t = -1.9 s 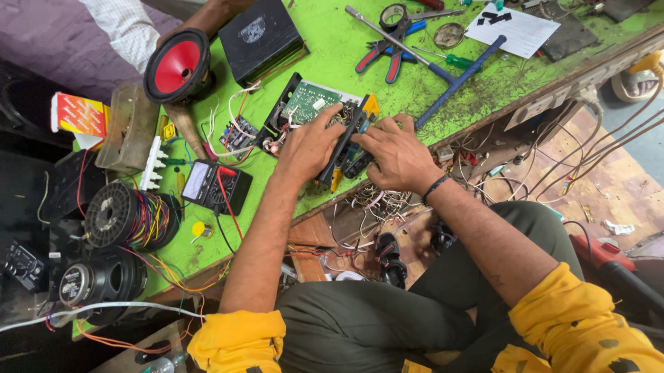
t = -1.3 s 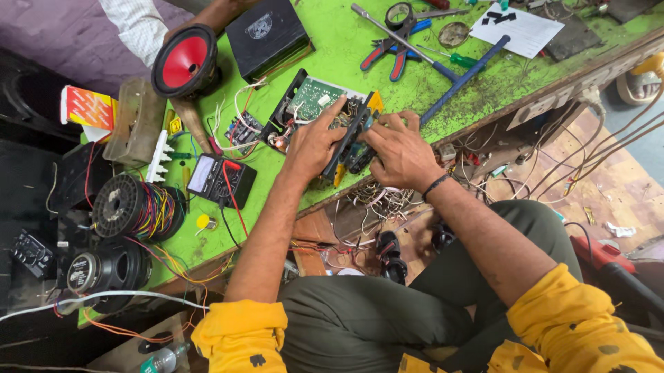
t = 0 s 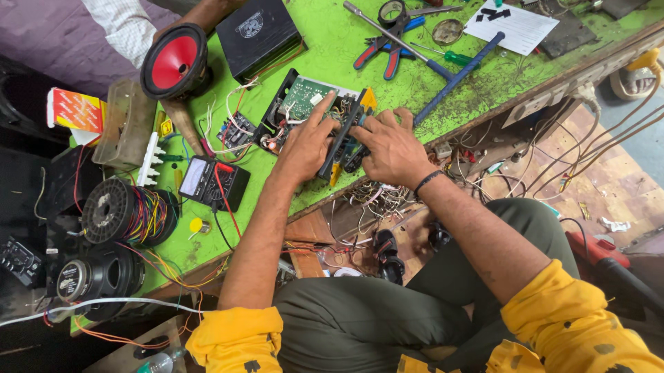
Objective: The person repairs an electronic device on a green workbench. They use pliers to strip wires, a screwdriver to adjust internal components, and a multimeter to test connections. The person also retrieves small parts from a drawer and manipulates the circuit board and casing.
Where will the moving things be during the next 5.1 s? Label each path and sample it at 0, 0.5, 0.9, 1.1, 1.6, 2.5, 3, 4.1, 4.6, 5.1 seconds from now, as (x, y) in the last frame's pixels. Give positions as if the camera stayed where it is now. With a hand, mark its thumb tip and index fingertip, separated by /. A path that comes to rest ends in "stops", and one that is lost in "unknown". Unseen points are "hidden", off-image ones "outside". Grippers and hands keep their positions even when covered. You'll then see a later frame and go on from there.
small black circuit module with faceplate: (353, 153) (350, 155) (352, 155) (352, 157) (353, 159) (356, 153) (357, 154) (384, 128) (364, 87) (369, 126)
left hand: (333, 142)/(335, 129) (327, 145)/(333, 130) (324, 145)/(328, 131) (325, 142)/(324, 127) (324, 146)/(327, 131) (336, 142)/(336, 127) (322, 117)/(323, 111) (332, 111)/(341, 110) (345, 119)/(348, 108) (367, 136)/(365, 120)
right hand: (370, 160)/(350, 130) (367, 159)/(348, 136) (366, 160)/(348, 135) (352, 154)/(350, 139) (357, 148)/(352, 139) (381, 153)/(369, 147) (369, 154)/(369, 135) (389, 101)/(398, 99) (383, 88)/(381, 81) (373, 137)/(373, 126)

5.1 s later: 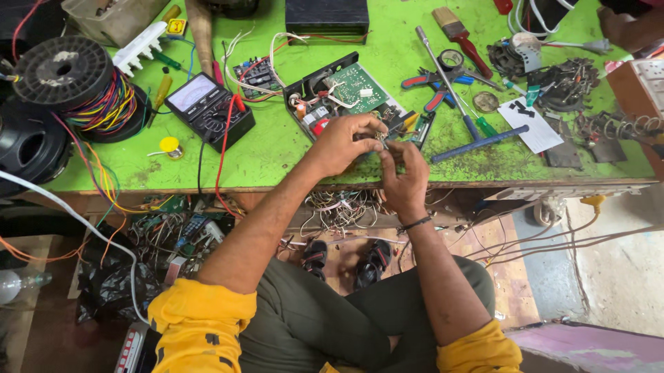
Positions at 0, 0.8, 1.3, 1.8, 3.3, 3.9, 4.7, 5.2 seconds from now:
left hand: (380, 149)/(384, 134) (375, 144)/(385, 131) (379, 141)/(390, 127) (379, 144)/(390, 130) outside outside outside outside
right hand: (383, 153)/(388, 143) (388, 146)/(384, 154) (388, 149)/(392, 149) (390, 146)/(387, 154) (352, 324)/(337, 311) (355, 309)/(359, 308) (363, 293)/(363, 302) (371, 287)/(371, 301)

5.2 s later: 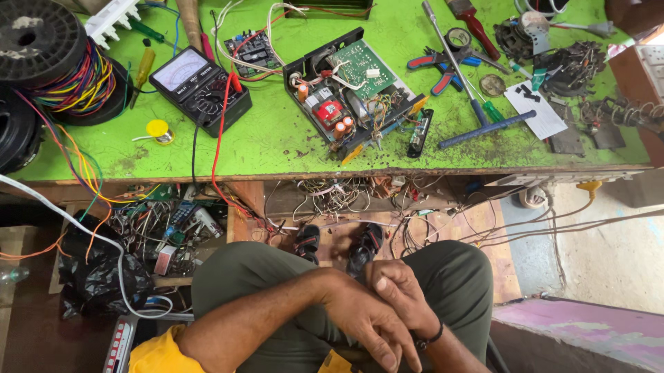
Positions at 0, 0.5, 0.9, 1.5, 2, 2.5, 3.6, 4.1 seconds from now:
left hand: (390, 367)/outside (386, 372)/outside (390, 367)/outside (382, 366)/outside (385, 361)/(409, 367) (387, 365)/outside (387, 354)/(398, 366) (382, 356)/(396, 364)
right hand: (375, 276)/(374, 289) (377, 281)/(369, 289) (379, 274)/(372, 284) (379, 286)/(365, 286) (382, 278)/(368, 283) (376, 275)/(365, 284) (376, 275)/(359, 273) (375, 277)/(362, 281)

